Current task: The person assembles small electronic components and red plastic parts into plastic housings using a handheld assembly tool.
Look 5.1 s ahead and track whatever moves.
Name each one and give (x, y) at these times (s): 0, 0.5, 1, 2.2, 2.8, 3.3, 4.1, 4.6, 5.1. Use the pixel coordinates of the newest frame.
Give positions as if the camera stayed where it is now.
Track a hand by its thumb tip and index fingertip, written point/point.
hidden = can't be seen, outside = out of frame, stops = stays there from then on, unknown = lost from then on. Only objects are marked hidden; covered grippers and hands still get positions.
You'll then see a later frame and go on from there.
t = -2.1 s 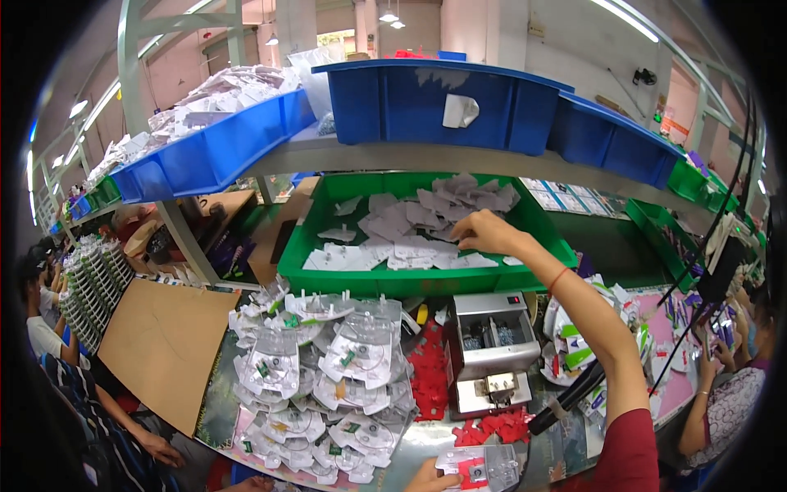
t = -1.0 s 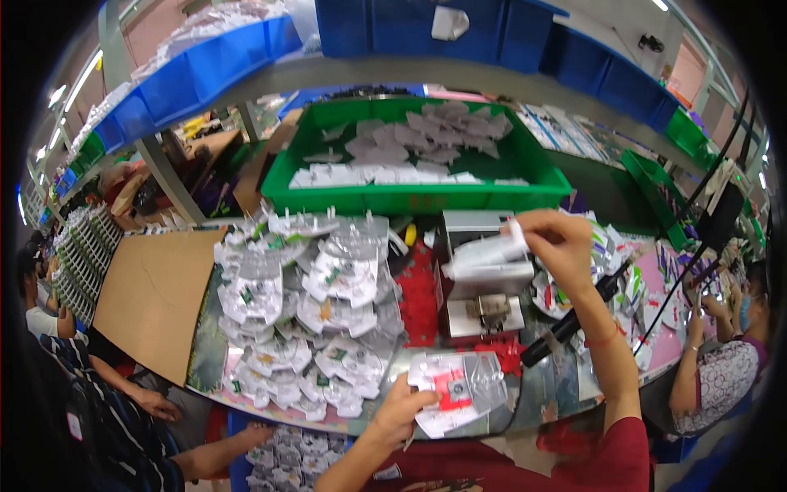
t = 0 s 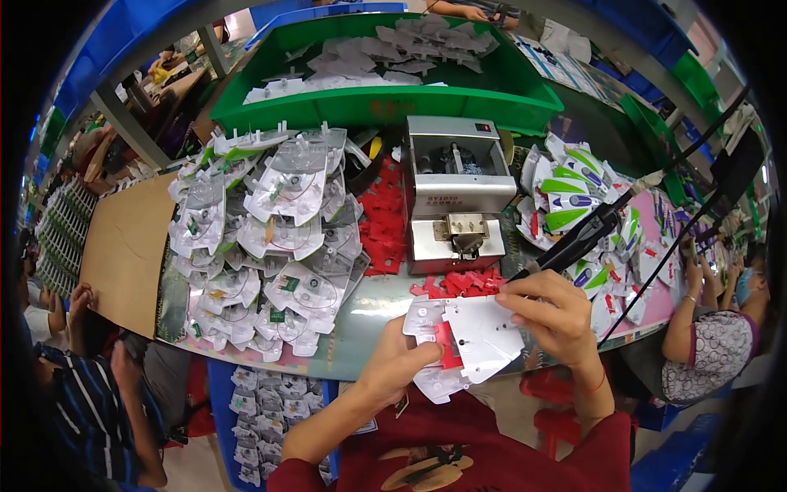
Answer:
clear and white plastic housing with red inserts: (445, 347) (458, 350) (458, 350) (448, 362) (443, 350) (430, 341) (413, 323) (417, 324) (425, 331)
white plastic cover plate: (484, 336) (498, 339) (510, 342) (481, 351) (469, 339) (452, 334) (430, 311) (435, 311) (445, 320)
black electric screwdriver: (575, 244) (575, 244) (575, 244) (575, 244) (575, 244) (575, 244) (582, 194) (571, 214) (550, 249)
left hand: (445, 352)/(452, 320) (457, 355)/(467, 322) (460, 352)/(472, 329) (444, 368)/(455, 338) (447, 360)/(446, 320) (441, 348)/(434, 317) (422, 331)/(417, 304) (428, 330)/(423, 304) (438, 335)/(434, 310)
right hand: (519, 315)/(509, 300) (527, 343)/(515, 329) (537, 339)/(524, 327) (500, 372)/(483, 317) (466, 379)/(466, 307) (562, 290)/(585, 262) (485, 228)/(502, 205) (480, 277)/(486, 274) (481, 338)/(500, 286)

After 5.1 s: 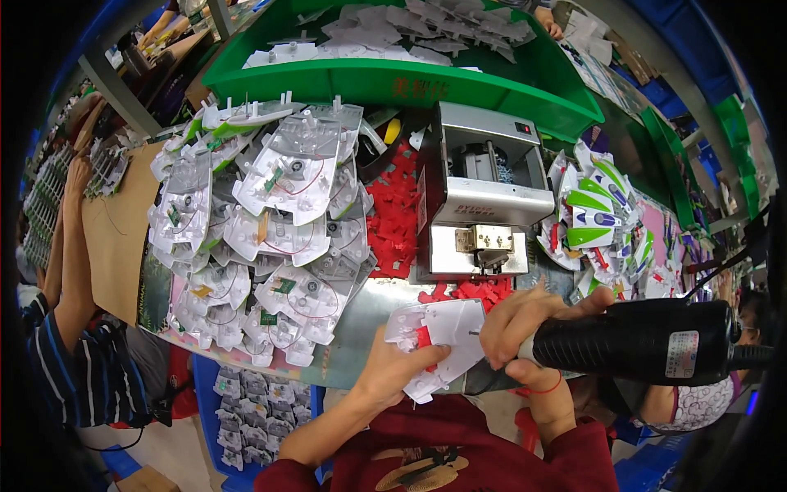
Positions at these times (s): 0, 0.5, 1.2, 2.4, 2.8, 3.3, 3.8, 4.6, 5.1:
clear and white plastic housing with red inserts: (432, 347) (434, 344) (453, 357) (432, 336) (439, 338) (440, 338) (430, 348) (669, 323) (635, 320)
white plastic cover plate: (454, 337) (454, 332) (473, 356) (450, 325) (457, 328) (457, 327) (460, 348) hidden hidden
black electric screwdriver: (627, 342) (653, 311) (623, 285) (613, 249) (604, 342) (599, 385) (580, 276) (590, 277) (590, 277)
left hand: (446, 354)/(443, 324) (446, 349)/(445, 327) (462, 365)/(460, 332) (443, 342)/(440, 316) (451, 344)/(448, 318) (455, 350)/(447, 320) (448, 372)/(451, 327) (489, 401)/(502, 343) (463, 389)/(477, 351)
right hand: (503, 380)/(536, 335) (542, 304)/(538, 283) (502, 341)/(515, 270) (516, 289)/(513, 264) (505, 396)/(507, 379) (482, 415)/(594, 343) (548, 295)/(551, 275) (684, 337)/(677, 324) (677, 268)/(677, 261)

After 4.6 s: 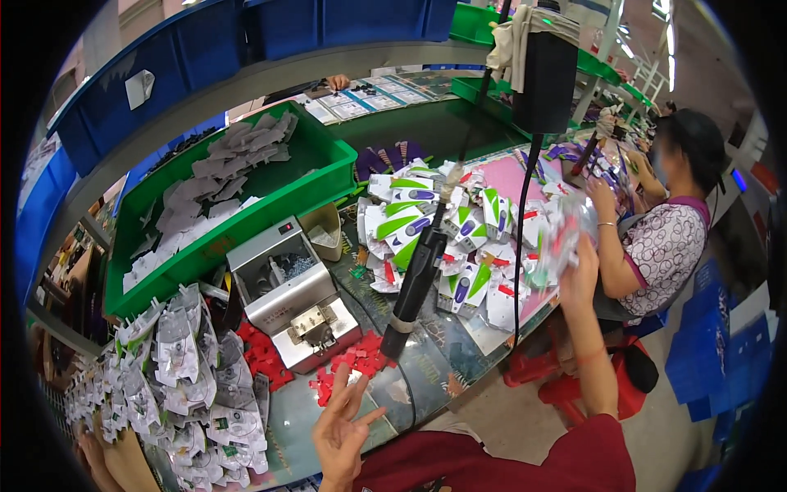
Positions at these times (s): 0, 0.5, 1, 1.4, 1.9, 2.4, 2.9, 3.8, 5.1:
clear and white plastic housing with red inserts: (563, 240) (543, 260) hidden hidden hidden hidden hidden hidden hidden
clear and white plastic housing with green circuit board: (176, 344) (176, 344) (176, 344) (176, 344) (254, 397) (290, 412) (294, 418) (275, 425) (302, 417)
left hand: (377, 435)/(358, 388) (377, 434)/(368, 400) (328, 439)/(338, 418) (274, 444)/(282, 427) (283, 429)/(263, 401) (335, 436)/(311, 412) (335, 445)/(316, 426) (293, 450)/(290, 426) (325, 443)/(314, 423)
right hand: (581, 240)/(566, 236) (543, 189)/(541, 182) (293, 374)/(258, 373) (216, 363)/(198, 362) (310, 409)/(283, 414) (344, 427)/(319, 422) (343, 439)/(329, 435) (384, 384)/(369, 379) (387, 394)/(374, 387)

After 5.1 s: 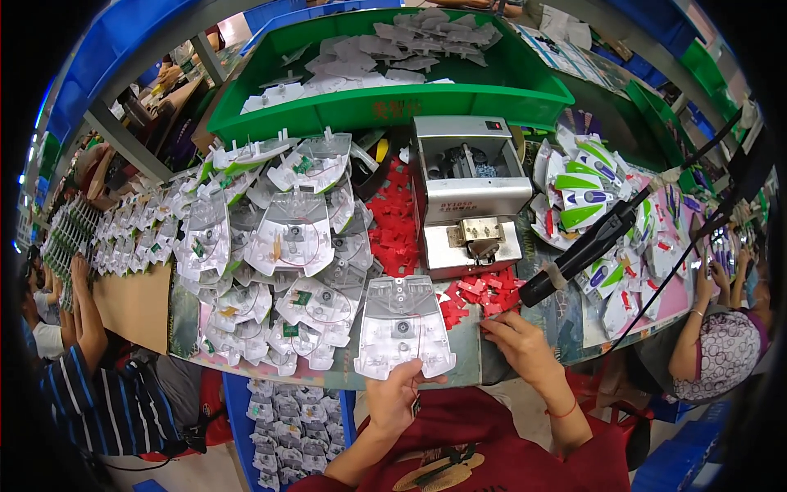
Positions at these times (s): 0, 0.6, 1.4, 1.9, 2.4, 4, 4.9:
clear and white plastic housing with green circuit board: (403, 327) (414, 334) (415, 347) (413, 349) (382, 373) (424, 395) (452, 426)
small red plastic part: hidden (490, 340) (435, 353) (423, 355) (389, 387) (422, 405) (442, 428)
left hand: (414, 365)/(409, 337) (429, 369)/(414, 352) (437, 378)/(435, 366) (432, 379)/(430, 366) (378, 395)/(350, 370) (409, 404)/(420, 379) (435, 422)/(446, 406)
right hand: (492, 340)/(487, 327) (496, 353)/(496, 346) (463, 373)/(448, 365) (450, 387)/(439, 369) (419, 397)/(402, 388) (441, 349)/(431, 339) (443, 408)/(451, 400)

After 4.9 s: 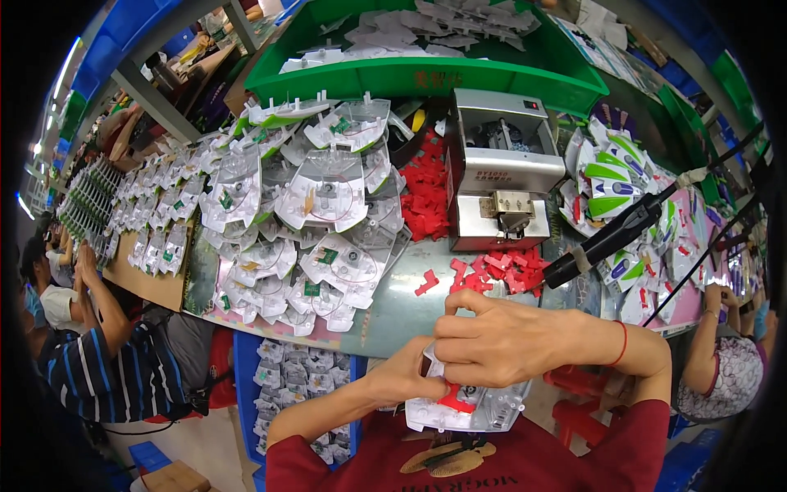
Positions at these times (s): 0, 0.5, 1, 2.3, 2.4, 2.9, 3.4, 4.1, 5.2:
clear and white plastic housing with green circuit board: (467, 396) (467, 369) (481, 319) (449, 311) (448, 316) (457, 324) (491, 328) (502, 332) (488, 340)
small red plastic part: (455, 400) (453, 372) (471, 336) (447, 323) (451, 326) (459, 336) (496, 348) (504, 350) (487, 356)
small red plastic part: hidden hidden (473, 310) (437, 295) (441, 297) (450, 308) (486, 316) (499, 315) (484, 325)
white plastic cover plate: hidden hidden hidden (511, 256) (503, 277) (495, 313) (530, 320) (539, 325) (521, 333)
left hand: (449, 393)/(461, 377) (445, 362)/(458, 342) (454, 337)/(460, 299) (429, 319)/(436, 288) (432, 322)/(439, 288) (449, 329)/(458, 299) (483, 335)/(494, 302) (496, 338)/(508, 312) (482, 346)/(494, 319)
right hand: (459, 377)/(469, 368) (461, 350)/(467, 341) (495, 58)/(483, 44) (545, 250)/(540, 238) (535, 263)/(524, 241) (529, 296)/(515, 277) (555, 315)/(551, 301) (567, 327)/(562, 314) (539, 352)/(532, 302)

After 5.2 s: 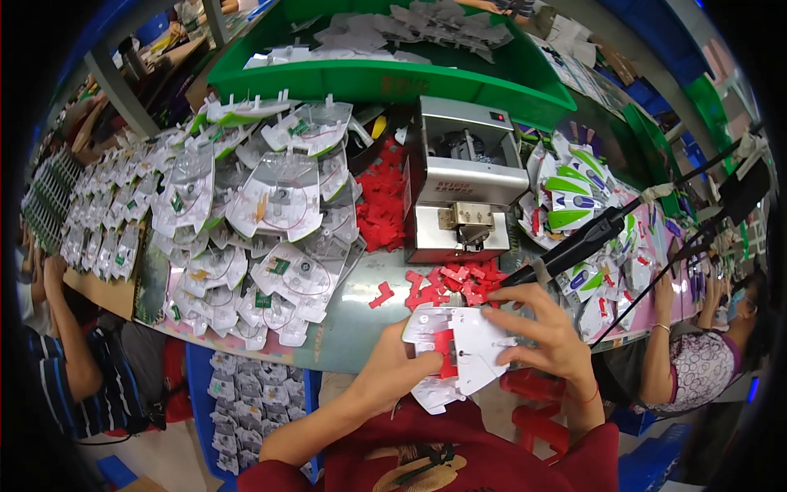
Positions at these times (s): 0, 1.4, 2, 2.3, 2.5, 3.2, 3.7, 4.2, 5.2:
black electric screwdriver: (568, 252) (565, 229) (587, 193) (599, 229) (599, 257) (620, 272) (584, 191) (580, 272) (600, 229)
clear and white plastic housing with green circuit board: (448, 354) (411, 333) (406, 313) (409, 314) (410, 320) (423, 319) (435, 330) (441, 337) (421, 317)
small red plastic part: (443, 339) (397, 329) (392, 310) (397, 310) (399, 313) (412, 311) (425, 319) (435, 325) (411, 309)
white plastic cover plate: (482, 347) (433, 327) (424, 302) (429, 302) (430, 308) (443, 308) (456, 324) (460, 345) (440, 307)
left hand: (442, 361)/(453, 333) (422, 343)/(413, 312) (415, 321)/(410, 294) (421, 321)/(416, 296) (424, 325)/(419, 300) (437, 326)/(436, 304) (443, 335)/(442, 308) (453, 343)/(455, 319) (433, 321)/(430, 298)
right hand: (501, 365)/(493, 316) (517, 258)/(520, 248) (473, 226)/(483, 218) (476, 267)/(486, 262) (474, 299)/(483, 294) (494, 301)/(505, 289) (478, 253)/(485, 248) (468, 325)/(507, 254) (487, 291)/(491, 287)

